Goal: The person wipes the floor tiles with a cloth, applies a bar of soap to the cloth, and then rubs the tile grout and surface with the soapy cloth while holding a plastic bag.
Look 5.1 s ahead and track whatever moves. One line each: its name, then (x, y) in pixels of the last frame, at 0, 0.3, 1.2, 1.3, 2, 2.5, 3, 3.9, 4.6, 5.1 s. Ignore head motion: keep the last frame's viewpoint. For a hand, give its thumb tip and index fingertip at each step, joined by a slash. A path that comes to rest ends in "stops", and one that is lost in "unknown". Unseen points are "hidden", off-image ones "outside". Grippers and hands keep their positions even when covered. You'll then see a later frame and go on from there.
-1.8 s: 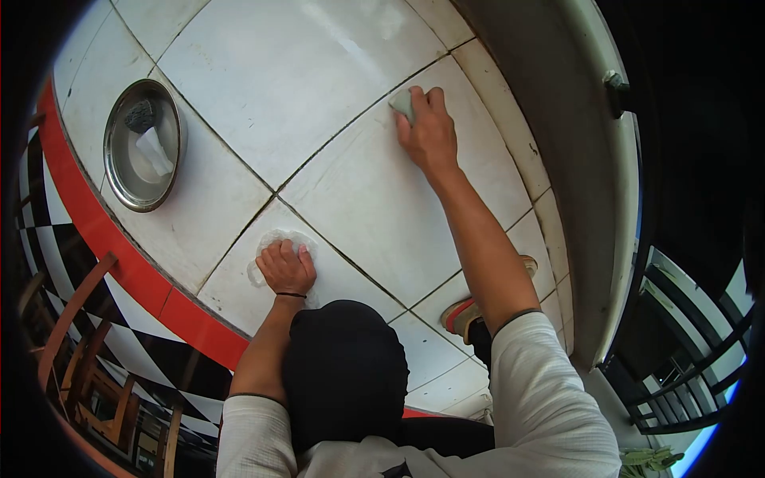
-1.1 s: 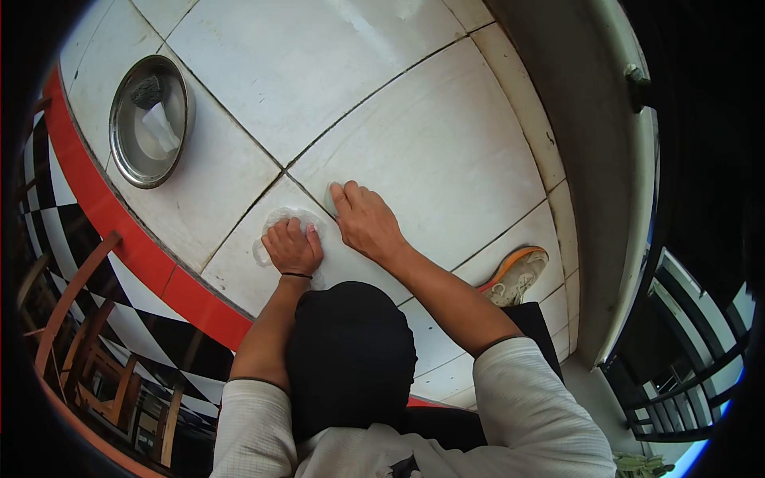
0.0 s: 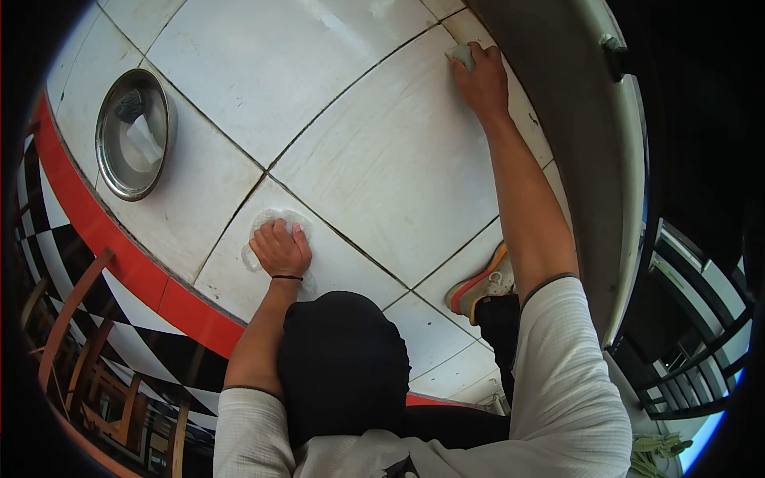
pale green sponge: (460, 57) (353, 211) (459, 107) (472, 96) (471, 139) (494, 148) (446, 199) (475, 214) (439, 270) (471, 245)
crumpled clear plastic bag: (279, 233) (279, 232) (280, 231) (280, 232) (279, 231) (293, 246) (285, 246) (283, 287) stops
left hand: (295, 228)/(282, 222) (294, 226)/(281, 218) (294, 224)/(280, 219) (295, 225)/(281, 219) (295, 223)/(280, 217) (297, 248)/(280, 222) (299, 273)/(279, 234) (286, 289)/(268, 277) (294, 291)/(273, 281) (282, 299)/(268, 278)
right hand: (455, 61)/(470, 45) (366, 225)/(357, 195) (454, 115)/(468, 97) (464, 105)/(481, 90) (466, 146)/(482, 130) (487, 154)/(502, 142) (442, 206)/(456, 190) (469, 219)/(484, 207) (438, 279)/(442, 263) (467, 252)/(479, 237)

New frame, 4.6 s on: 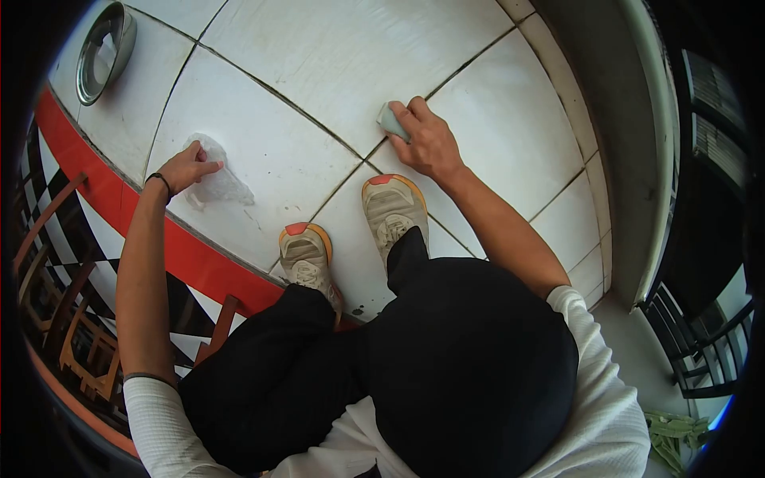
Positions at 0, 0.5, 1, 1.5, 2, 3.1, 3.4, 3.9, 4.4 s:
pale green sponge: (392, 121) (432, 85) (475, 49) (467, 55) (443, 77) (487, 38) (479, 44) (398, 104) (388, 129)
left hand: (220, 166)/(204, 162) (212, 182)/(201, 160) (214, 179)/(201, 160) (213, 177)/(200, 160) (214, 176)/(200, 161) (213, 174)/(199, 161) (215, 171)/(200, 161) stops
right hand: (395, 138)/(392, 107) (429, 97)/(439, 72) (466, 52)/(482, 36) (459, 60)/(473, 42) (439, 90)/(450, 64) (479, 42)/(495, 29) (472, 51)/(488, 32) (397, 119)/(401, 89) (389, 145)/(390, 116)

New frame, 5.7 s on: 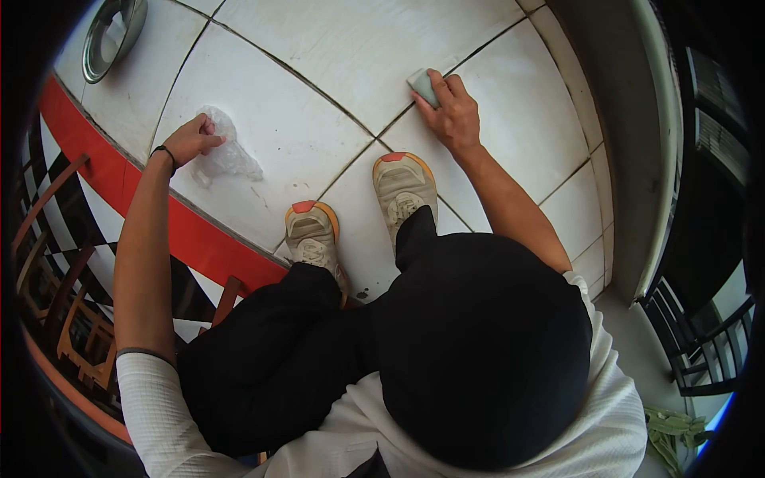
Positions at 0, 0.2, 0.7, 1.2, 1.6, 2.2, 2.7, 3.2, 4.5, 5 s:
pale green sponge: (423, 87) (406, 100) (393, 111) (395, 109) (384, 121) (448, 58) (433, 62) (449, 40) hidden (480, 3)
crumpled clear plastic bag: (225, 149) (225, 149) (225, 149) (223, 153) (223, 154) (221, 156) (219, 160) (218, 161) (208, 157) (208, 157)
left hand: (222, 138)/(211, 134) (222, 138)/(209, 133) (221, 137)/(210, 135) (216, 140)/(205, 141) (218, 134)/(204, 139) (203, 152)/(201, 141) (207, 158)/(199, 140) (208, 159)/(198, 145) unknown
right hand: (414, 100)/(424, 75) (408, 113)/(410, 86) (395, 125)/(395, 96) (393, 122)/(400, 93) (388, 134)/(392, 104) (446, 74)/(455, 47) (437, 73)/(445, 44) (451, 48)/(465, 25) unknown

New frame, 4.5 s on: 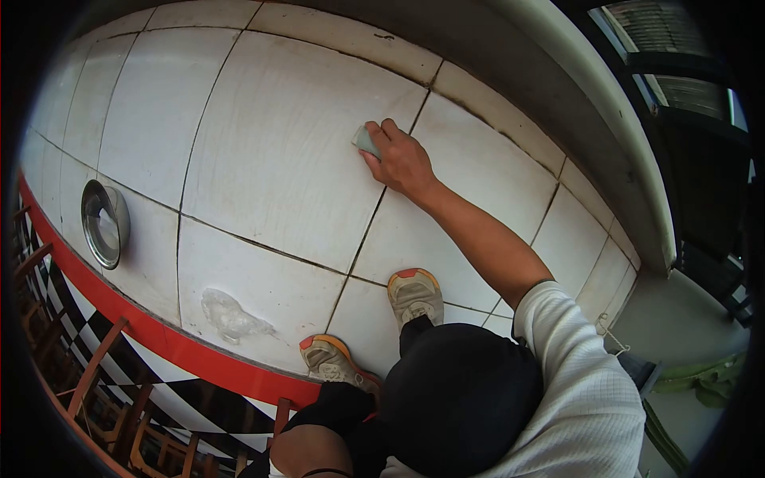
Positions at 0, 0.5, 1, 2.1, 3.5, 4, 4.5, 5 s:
pale green sponge: hidden (376, 114) (362, 117) (358, 93) (326, 89) (287, 89) (243, 90) (235, 60)

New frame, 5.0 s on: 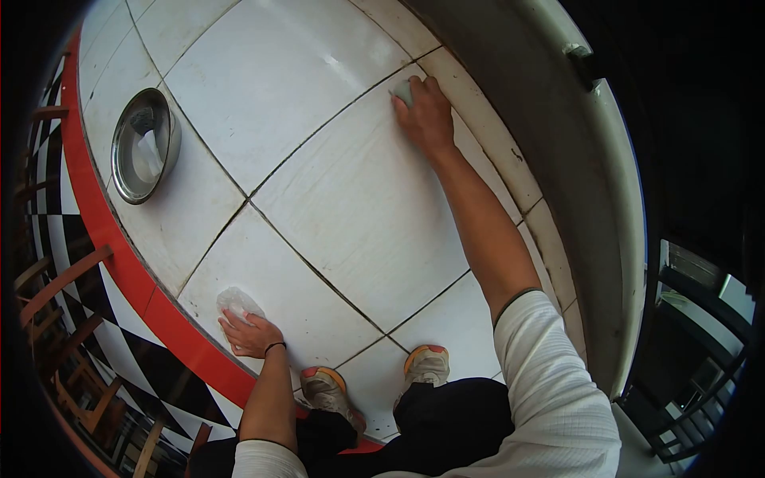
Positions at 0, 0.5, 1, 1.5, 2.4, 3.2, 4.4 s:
pale green sponge: (403, 92) (417, 87) (423, 106) (397, 146) (280, 204) (336, 204) (313, 169)
right hand: (397, 106)/(412, 87) (406, 97)/(421, 80) (414, 112)/(427, 94) (391, 156)/(396, 133) (293, 209)/(286, 186) (334, 213)/(330, 190) (313, 182)/(315, 162)

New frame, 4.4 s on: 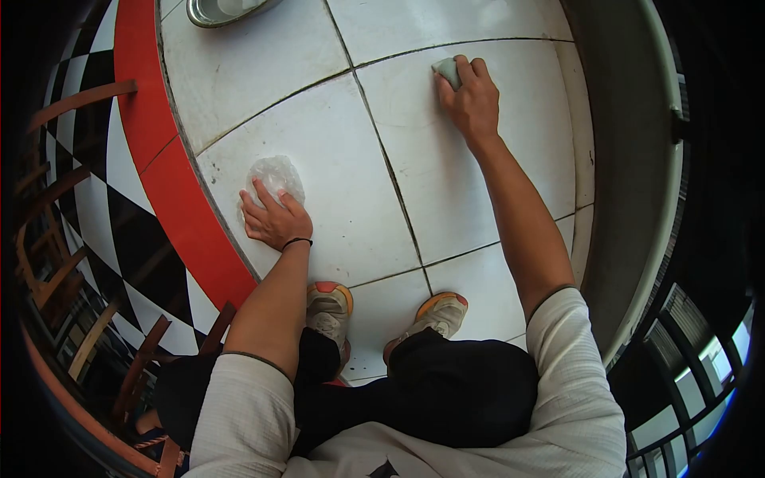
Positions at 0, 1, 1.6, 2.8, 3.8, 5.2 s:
pale green sponge: (447, 72) (493, 125) (434, 154) (475, 203) (495, 208) (523, 218)
right hand: (440, 84)/(453, 67) (484, 133)/(499, 117) (437, 169)/(445, 147) (472, 213)/(478, 192) (490, 218)/(499, 200) (508, 221)/(526, 212)

